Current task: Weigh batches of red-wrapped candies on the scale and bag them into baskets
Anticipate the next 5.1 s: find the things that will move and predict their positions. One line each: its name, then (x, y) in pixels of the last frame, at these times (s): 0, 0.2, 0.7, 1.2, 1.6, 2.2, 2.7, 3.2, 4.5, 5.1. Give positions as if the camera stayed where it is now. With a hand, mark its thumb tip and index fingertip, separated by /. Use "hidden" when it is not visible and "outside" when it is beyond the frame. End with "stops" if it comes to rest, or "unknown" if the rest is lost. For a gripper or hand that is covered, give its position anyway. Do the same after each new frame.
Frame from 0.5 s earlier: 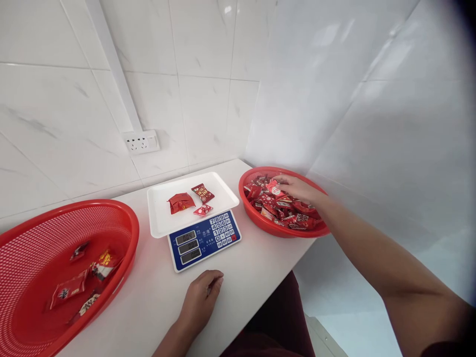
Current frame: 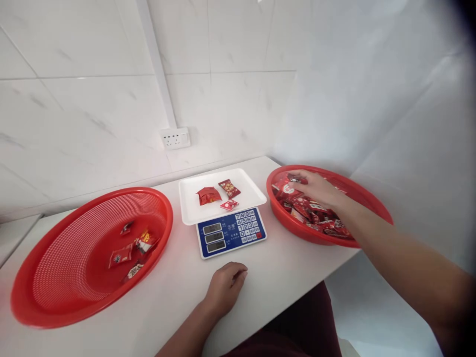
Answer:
red perforated basket: outside outside outside outside outside outside outside outside hidden (100, 349)
red packet with round white logo: (286, 186) (261, 190) (226, 193) stops
small dark silver candy: (295, 178) (267, 182) (239, 182) (229, 191) (228, 202) stops
left hand: (243, 272)/(250, 272) (244, 274)/(250, 272) (244, 275)/(250, 273) (245, 277)/(251, 274) (245, 278)/(250, 274) (245, 276)/(251, 274) (242, 270)/(248, 267) (225, 258)/(227, 247) unknown
right hand: (289, 184)/(286, 175) (261, 187)/(258, 177) (238, 183)/(237, 174) (230, 191)/(227, 186) (233, 194)/(230, 183) (259, 233)/(256, 226) (247, 259)/(242, 255) (247, 264)/(239, 261) stops

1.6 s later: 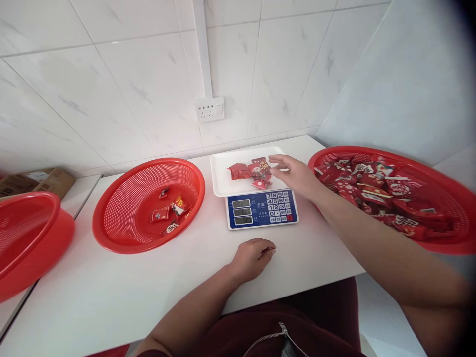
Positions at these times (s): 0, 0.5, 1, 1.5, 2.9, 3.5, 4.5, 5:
red perforated basket: (30, 243) (30, 243) (30, 243) (30, 243) hidden (151, 274) (161, 208) (163, 207)
left hand: (272, 251)/(278, 249) (273, 250)/(279, 249) (270, 244)/(276, 243) (256, 229)/(258, 220) unknown
right hand: (271, 169)/(267, 157) (295, 212)/(291, 206) (275, 235)/(269, 231) (275, 240)/(266, 236) stops

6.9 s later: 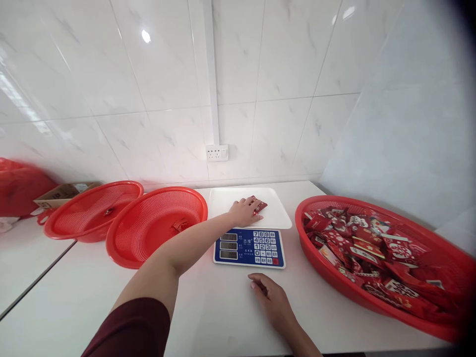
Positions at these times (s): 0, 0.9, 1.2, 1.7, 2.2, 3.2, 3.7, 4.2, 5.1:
red perforated basket: (93, 211) (93, 211) (93, 211) (93, 211) (78, 220) (36, 244) hidden hidden hidden
red perforated basket: (156, 226) (156, 226) (156, 226) (156, 226) (156, 226) (151, 218) (124, 215) (141, 212) (141, 212)
dark red packet with gold print: (258, 204) (223, 190) (190, 207) (188, 216) (188, 216) (188, 216) hidden hidden hidden
left hand: (264, 217)/(263, 202) (219, 187)/(220, 189) (187, 203)/(187, 197) (129, 208)/(118, 203) unknown
right hand: (253, 282)/(248, 278) (254, 283)/(248, 278) (253, 284)/(248, 279) (253, 283)/(247, 279) (252, 283)/(247, 279) (253, 283)/(247, 278) (256, 282)/(248, 277) (354, 252)/(344, 230) (352, 244)/(342, 228)

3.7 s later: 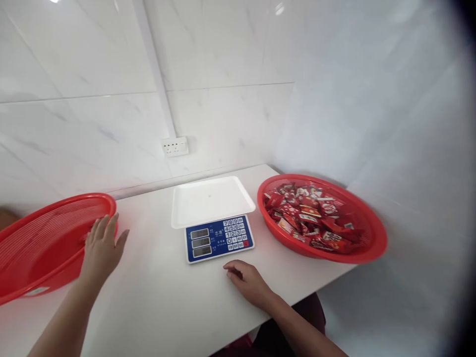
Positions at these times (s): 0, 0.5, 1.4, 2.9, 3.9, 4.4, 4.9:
red perforated basket: (52, 248) (85, 235) stops
left hand: (128, 229)/(120, 214) (246, 274)/(250, 275) (244, 279)/(248, 281) (246, 278)/(250, 280) (246, 279)/(251, 281) (246, 279)/(251, 279) (246, 285)/(253, 284)
right hand: (232, 272)/(224, 269) (303, 220)/(294, 204) (301, 213)/(293, 202) (302, 204)/(300, 198) (310, 209)/(306, 206) (298, 212)/(299, 214) (286, 214)/(291, 199)

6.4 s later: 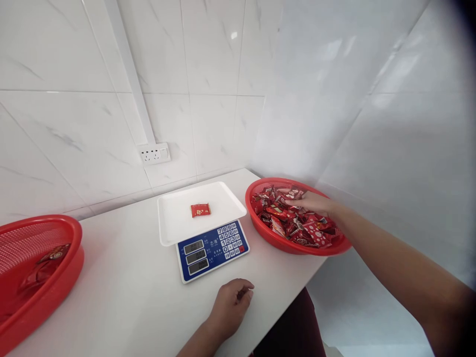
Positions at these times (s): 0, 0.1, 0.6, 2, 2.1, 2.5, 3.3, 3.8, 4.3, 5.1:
dark red packet with white emblem: hidden hidden (229, 194) (212, 202) stops
dark red packet with white lettering: hidden hidden hidden hidden hidden hidden hidden hidden (262, 204) (237, 204)
right hand: (284, 202)/(277, 191) (284, 199)/(277, 191) (221, 203)/(216, 198) (259, 195)/(256, 191) (275, 188)/(273, 187) (281, 217)/(275, 209) (276, 215)/(265, 207) (270, 212)/(260, 201) (264, 207)/(262, 206) (237, 203)/(232, 198)

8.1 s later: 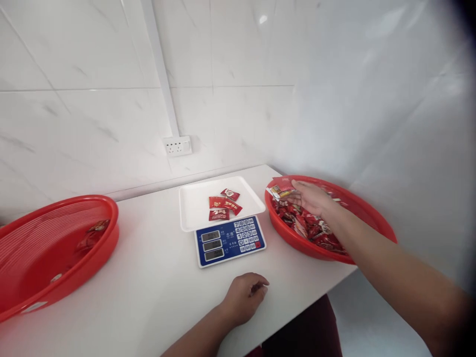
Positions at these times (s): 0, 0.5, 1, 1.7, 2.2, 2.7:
white and gold candy packet: (275, 192) (227, 199) (227, 199) (227, 199) (231, 195) (211, 195)
flat red packet: (283, 185) (245, 188) (311, 222) (313, 215) (323, 212) (323, 212)
left hand: (264, 289)/(270, 286) (265, 292)/(271, 286) (266, 291)/(271, 287) (266, 287)/(271, 283) (237, 208)/(238, 200) (215, 197)/(218, 194)
right hand: (290, 184)/(288, 186) (253, 185)/(250, 187) (321, 227)/(319, 220) (309, 229)/(307, 221) (315, 227)/(310, 223) (318, 228)/(313, 223)

